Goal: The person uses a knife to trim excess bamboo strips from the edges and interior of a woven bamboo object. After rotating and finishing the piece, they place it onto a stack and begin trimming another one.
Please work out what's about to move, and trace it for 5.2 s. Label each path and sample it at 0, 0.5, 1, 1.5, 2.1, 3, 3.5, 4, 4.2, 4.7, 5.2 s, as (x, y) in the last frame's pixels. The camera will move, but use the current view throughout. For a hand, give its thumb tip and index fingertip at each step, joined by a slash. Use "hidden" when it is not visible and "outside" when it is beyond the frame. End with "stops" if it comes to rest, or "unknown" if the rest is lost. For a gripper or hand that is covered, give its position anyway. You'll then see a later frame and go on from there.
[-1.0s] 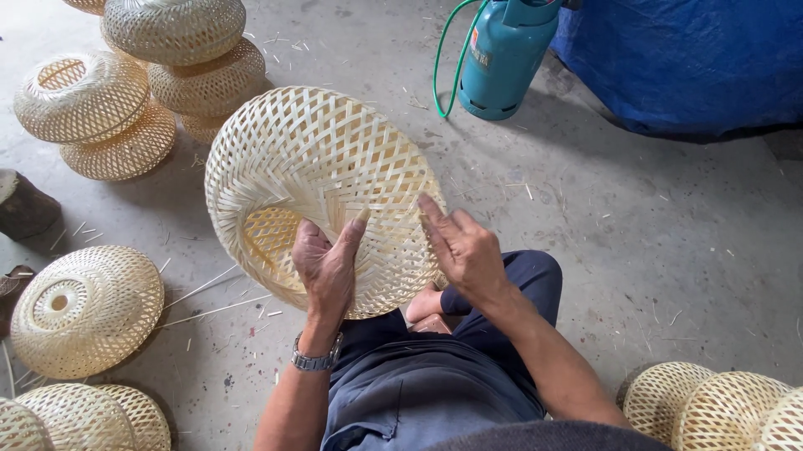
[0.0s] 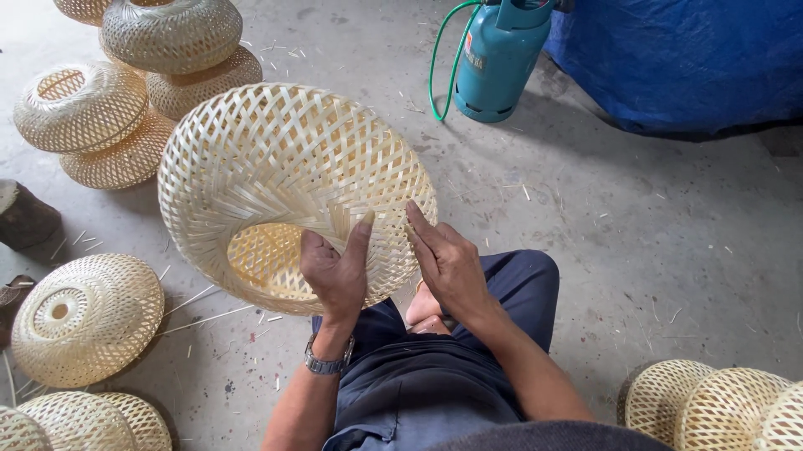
round woven bamboo lampshade: (296, 194) (303, 197) (341, 195) (333, 190) (363, 201) (320, 181) (366, 194) (370, 189) (375, 186) (363, 188) (367, 184)
knife with wooden handle: hidden (504, 274) (471, 239) (498, 275) (516, 236) (493, 287) (511, 262) (539, 201) (490, 242) (514, 271) (491, 230)
left hand: (366, 223)/(347, 216) (351, 219)/(334, 210) (330, 214)/(323, 208) (341, 212)/(332, 200) (338, 203)/(340, 185) (365, 218)/(344, 199) (369, 199)/(365, 195) (367, 198)/(364, 188) (358, 193)/(362, 177) (357, 196)/(358, 180) (357, 212)/(356, 199)
right hand: (410, 240)/(409, 204) (512, 196)/(522, 167) (452, 232)/(467, 187) (418, 243)/(409, 198) (491, 206)/(492, 176) (424, 242)/(427, 198) (436, 276)/(434, 211) (514, 198)/(527, 160) (475, 237)/(486, 192) (449, 257)/(436, 210) (453, 224)/(470, 187)

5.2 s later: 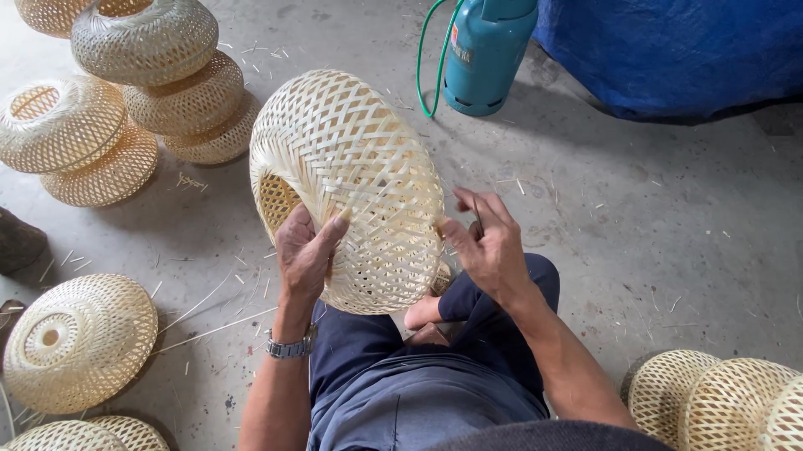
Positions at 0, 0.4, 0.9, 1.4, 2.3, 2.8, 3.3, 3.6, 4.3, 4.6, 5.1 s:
round woven bamboo lampshade: (349, 190) (348, 207) (347, 221) (348, 222) (323, 212) (327, 217) (339, 211) (336, 211) (340, 220) (336, 224) (323, 225)
knife with wooden handle: (478, 232) (459, 239) (436, 262) (428, 255) (504, 259) (477, 279) (493, 267) (477, 276) (481, 274) (474, 283) (471, 275)
left hand: (340, 220)/(339, 206) (354, 238)/(349, 222) (364, 241)/(364, 218) (357, 242)/(356, 219) (381, 245)/(369, 217) (377, 242)/(367, 222) (370, 244)/(364, 215) (379, 243)/(370, 215) (373, 240)/(368, 218) (365, 245)/(365, 233) (381, 269)/(364, 219)
right hand: (439, 227)/(455, 188) (423, 227)/(427, 197) (411, 256)/(413, 231) (395, 258)/(400, 234) (415, 253)/(404, 203) (402, 291)/(375, 246) (442, 247)/(438, 206) (406, 264)/(402, 206) (417, 253)/(416, 201) (401, 258)/(386, 222) (398, 275)/(386, 217)

